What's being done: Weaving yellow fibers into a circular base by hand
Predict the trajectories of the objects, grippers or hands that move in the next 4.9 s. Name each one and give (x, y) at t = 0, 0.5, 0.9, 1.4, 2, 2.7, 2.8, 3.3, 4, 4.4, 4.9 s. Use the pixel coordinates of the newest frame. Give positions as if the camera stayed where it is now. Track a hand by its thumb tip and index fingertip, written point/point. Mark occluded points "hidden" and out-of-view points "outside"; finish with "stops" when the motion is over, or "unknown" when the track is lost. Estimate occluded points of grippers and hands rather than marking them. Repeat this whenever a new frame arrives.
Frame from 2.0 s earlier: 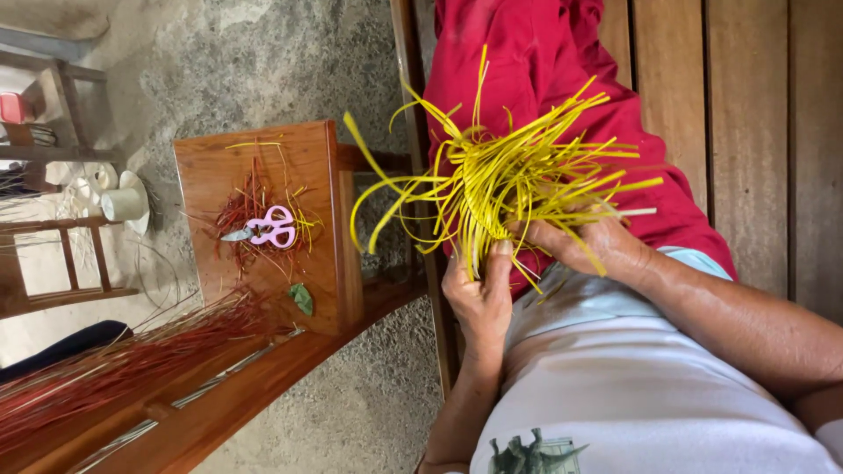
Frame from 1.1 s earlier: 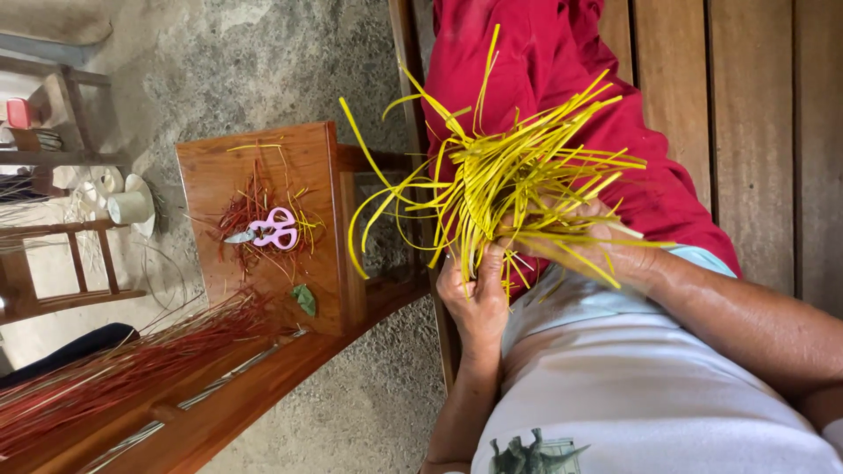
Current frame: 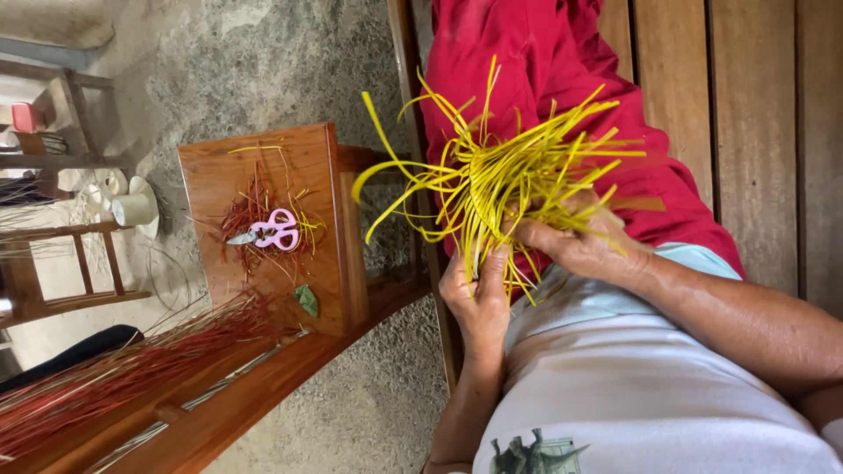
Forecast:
partly woven yellow fiber base: (506, 184) (507, 191) (509, 186) (507, 186) (508, 188) (507, 182) (505, 181) (500, 194) stops
left hand: (501, 250)/(495, 240) (500, 247)/(497, 238) (502, 244)/(507, 251) (501, 241)/(509, 247) (499, 242)/(503, 247) (499, 246)/(501, 250) (502, 250)/(500, 256) (499, 252)/(504, 259) (486, 261)/(479, 242) (487, 255)/(494, 257) (489, 262)/(493, 258)
right hand: (518, 234)/(512, 223) (513, 229)/(510, 219) (537, 251)/(502, 237) (508, 235)/(519, 229) (521, 239)/(510, 231) (521, 246)/(516, 233) (528, 254)/(513, 247) (513, 226)/(517, 224) (506, 251)/(499, 235) (512, 241)/(506, 234) (507, 262)/(510, 252)

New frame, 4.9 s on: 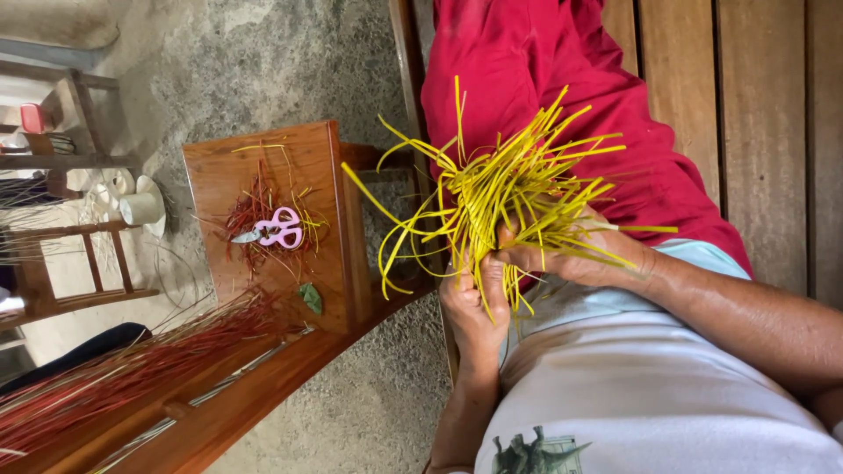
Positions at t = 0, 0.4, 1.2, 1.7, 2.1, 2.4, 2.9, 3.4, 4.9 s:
left hand: (491, 262)/(494, 258) (490, 258)/(495, 249) (498, 259)/(492, 245) (496, 258)/(492, 243) (499, 256)/(492, 240) (499, 255)/(498, 247) (493, 256)/(498, 252) (504, 251)/(497, 241) (494, 259)/(492, 256)
right hand: (508, 262)/(511, 252) (514, 255)/(519, 244) (515, 262)/(515, 248) (516, 234)/(509, 218) (514, 246)/(509, 243) (512, 241)/(517, 238) (507, 239)/(507, 233) (508, 248)/(499, 244) (507, 252)/(504, 239)

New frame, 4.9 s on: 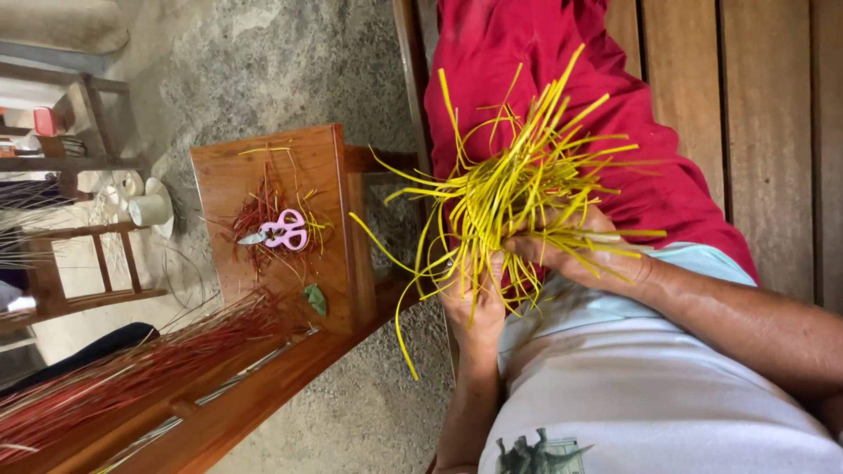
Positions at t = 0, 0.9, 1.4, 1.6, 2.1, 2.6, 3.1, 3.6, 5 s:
left hand: (498, 260)/(496, 257) (500, 275)/(498, 263) (503, 269)/(499, 261) (503, 268)/(498, 258) (503, 267)/(498, 255) (507, 264)/(506, 255) (515, 266)/(510, 256) (514, 263)/(508, 262) (523, 305)/(502, 262)
right hand: (511, 252)/(508, 240) (521, 244)/(526, 247) (518, 255)/(514, 248) (518, 255)/(509, 248) (522, 258)/(513, 245) (519, 260)/(516, 246) (515, 250)/(515, 244) (514, 253)/(520, 248) (526, 235)/(524, 229)

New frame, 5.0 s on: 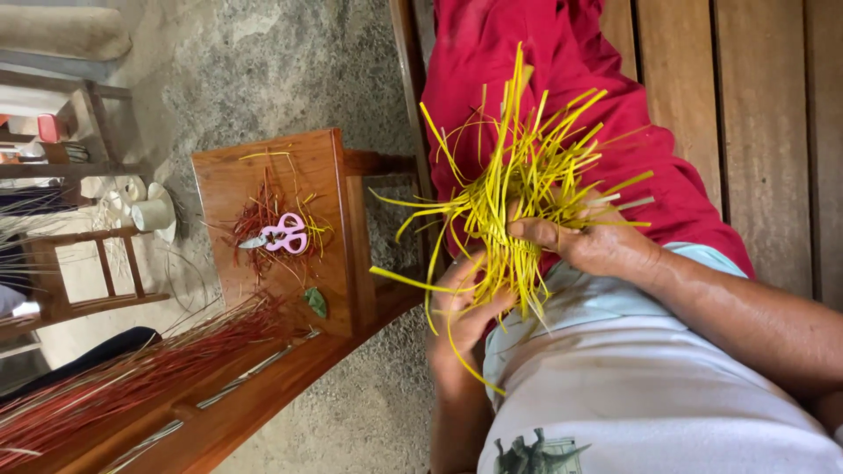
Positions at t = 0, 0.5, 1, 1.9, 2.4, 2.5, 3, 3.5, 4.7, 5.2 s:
left hand: (521, 303)/(499, 261) (500, 279)/(495, 262) (509, 260)/(505, 250) (507, 254)/(508, 257) (514, 256)/(511, 264) (512, 257)/(509, 261) (513, 258)/(509, 261) (516, 255)/(515, 253) (502, 261)/(505, 268) (508, 270)/(508, 266)
right hand: (522, 233)/(520, 227) (541, 300)/(515, 261) (521, 250)/(522, 238) (524, 261)/(524, 247) (522, 248)/(519, 242) (519, 244)/(513, 238) (517, 258)/(523, 242) (526, 232)/(546, 241) (516, 254)/(526, 258) (516, 246)/(522, 240)

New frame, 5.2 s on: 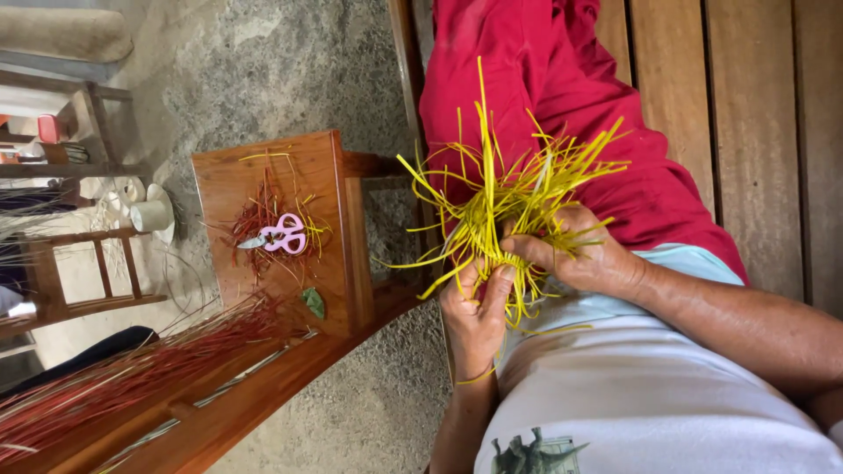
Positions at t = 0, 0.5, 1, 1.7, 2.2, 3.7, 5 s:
partly woven yellow fiber base: (507, 220) (512, 221) (512, 221) (505, 218) (513, 212) (517, 205) (513, 217)
left hand: (506, 273)/(506, 269) (495, 273)/(493, 261) (501, 275)/(501, 263) (502, 267)/(496, 270) (508, 267)/(498, 256) (513, 258)/(507, 248) (482, 254)/(493, 255)
right hand: (514, 249)/(520, 244) (508, 264)/(517, 269) (501, 240)/(513, 248) (516, 255)/(517, 250) (519, 258)/(516, 249) (520, 234)/(517, 229) (521, 249)/(513, 234)

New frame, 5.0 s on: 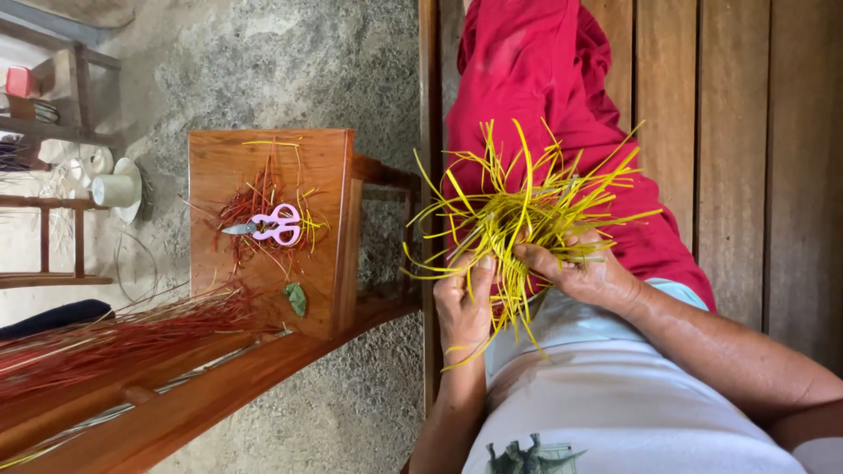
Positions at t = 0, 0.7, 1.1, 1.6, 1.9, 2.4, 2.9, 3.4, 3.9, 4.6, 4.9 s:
left hand: (487, 257)/(495, 261) (516, 287)/(502, 273) (511, 288)/(503, 280) (510, 283)/(502, 276) (518, 283)/(503, 274) (505, 273)/(502, 266) (511, 278)/(506, 274) (507, 275)/(506, 269) (507, 271)/(506, 262) (510, 271)/(510, 263) (517, 276)/(514, 267)
right hand: (527, 255)/(521, 241) (520, 272)/(520, 267) (522, 285)/(521, 255) (546, 280)/(520, 260) (525, 272)/(525, 250) (522, 268)/(521, 258) (525, 278)/(527, 250) (523, 263)/(517, 243) (530, 276)/(522, 259) (532, 265)/(530, 251) (532, 263)/(532, 257)

